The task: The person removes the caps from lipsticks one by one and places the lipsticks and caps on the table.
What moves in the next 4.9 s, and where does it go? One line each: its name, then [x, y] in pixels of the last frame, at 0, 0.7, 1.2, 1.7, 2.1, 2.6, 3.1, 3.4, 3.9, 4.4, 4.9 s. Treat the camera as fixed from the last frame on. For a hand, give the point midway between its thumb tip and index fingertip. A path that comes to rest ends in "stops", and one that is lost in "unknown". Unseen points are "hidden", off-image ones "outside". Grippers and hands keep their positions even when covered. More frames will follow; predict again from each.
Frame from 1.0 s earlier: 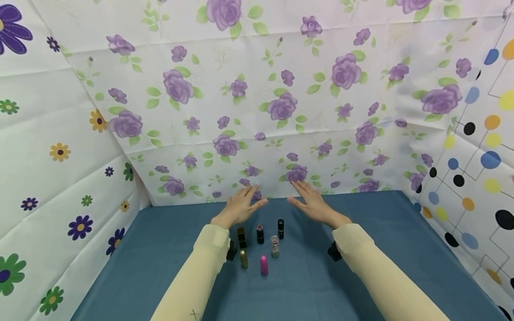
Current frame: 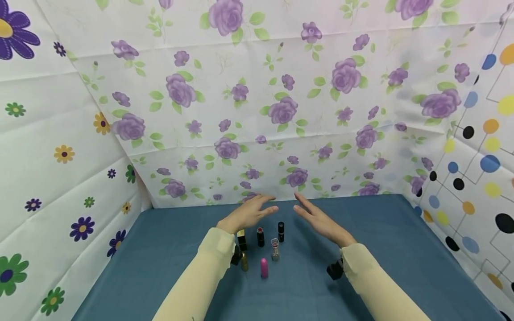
round black lipstick cap: [281, 227] [281, 227] [281, 227] [281, 227] [281, 227] [281, 226] [281, 226] [281, 225] [282, 225] [284, 221] [284, 212]
pink lipstick in round black tube: [281, 237] [281, 237] [281, 237] [281, 237] [281, 237] [282, 237] [281, 237] [282, 237] [284, 234] [283, 232] [283, 224]
left hand: [274, 202] [279, 207] [281, 213] [284, 219] [285, 222] [284, 225] [282, 225] [282, 224] [282, 219] [285, 213] [286, 201]

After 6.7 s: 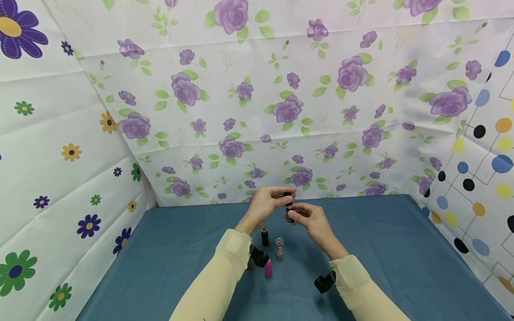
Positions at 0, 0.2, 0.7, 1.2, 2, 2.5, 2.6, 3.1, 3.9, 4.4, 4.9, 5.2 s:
round black lipstick cap: [288, 200] [288, 200] [289, 199] [289, 198] [281, 190] [285, 191] [287, 191] [288, 189] [305, 209] [313, 218] [314, 224] [314, 226]
pink lipstick in round black tube: [289, 216] [289, 216] [292, 215] [293, 213] [296, 213] [303, 210] [305, 210] [312, 212] [321, 213] [326, 215] [328, 219] [327, 223]
left hand: [290, 193] [289, 193] [292, 192] [288, 189] [281, 182] [286, 183] [287, 184] [289, 183] [308, 202] [315, 211] [316, 218] [316, 220]
right hand: [283, 208] [284, 209] [286, 208] [287, 210] [289, 209] [297, 206] [299, 206] [305, 207] [315, 207] [320, 211] [323, 215] [321, 218]

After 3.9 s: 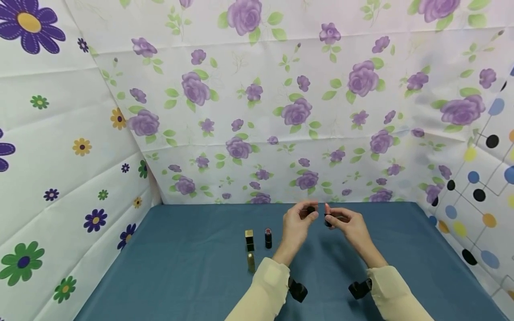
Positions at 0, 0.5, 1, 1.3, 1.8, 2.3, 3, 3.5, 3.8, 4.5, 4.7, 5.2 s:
round black lipstick cap: [311, 212] [319, 222] [320, 228] [319, 230] [320, 231] stops
pink lipstick in round black tube: [328, 217] [332, 219] [334, 223] [332, 227] [331, 230] stops
left hand: [314, 206] [321, 215] [322, 222] [321, 224] [322, 226] [321, 226] [322, 229] [321, 225] [320, 218] [317, 204] [311, 200] [286, 199]
right hand: [321, 211] [325, 215] [328, 219] [326, 222] [325, 227] [325, 229] [325, 231] [326, 227] [328, 218] [325, 203] [319, 203] [300, 207]

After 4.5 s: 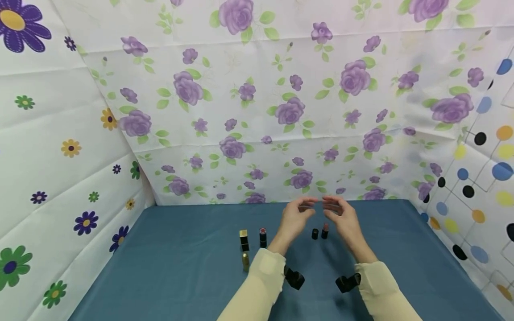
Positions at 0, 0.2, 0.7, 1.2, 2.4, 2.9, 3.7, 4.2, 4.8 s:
square black and gold lipstick cap: [243, 235] [243, 235] [243, 235] [243, 235] [245, 236] [244, 236] [250, 224] [261, 219] [268, 218]
red lipstick in square black and gold base: [245, 247] [245, 247] [245, 247] [245, 247] [245, 247] [245, 247] [255, 234] [266, 230] [271, 229]
left hand: [311, 203] [305, 199] [280, 198] [262, 203] [250, 228] [246, 229] [250, 211] [258, 206] [267, 205]
right hand: [319, 202] [313, 202] [294, 207] [286, 209] [278, 212] [276, 212] [271, 214] [269, 217] [266, 220]

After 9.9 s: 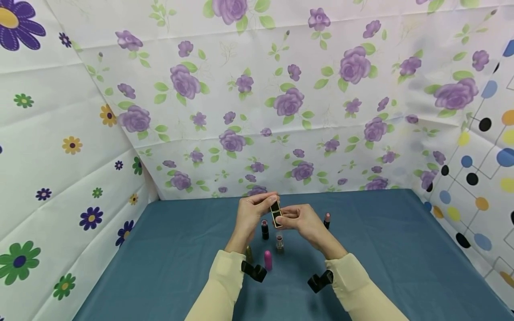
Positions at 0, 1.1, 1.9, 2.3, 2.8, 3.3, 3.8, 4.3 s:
square black and gold lipstick cap: [275, 206] [274, 203] [294, 211] [307, 216] [315, 230] [320, 233] stops
red lipstick in square black and gold base: [278, 219] [298, 215] [316, 218] [325, 219] [333, 228] [333, 232] stops
left hand: [272, 193] [272, 193] [294, 201] [307, 207] [316, 222] [320, 227] stops
right hand: [273, 212] [292, 212] [309, 214] [317, 217] [326, 228] stops

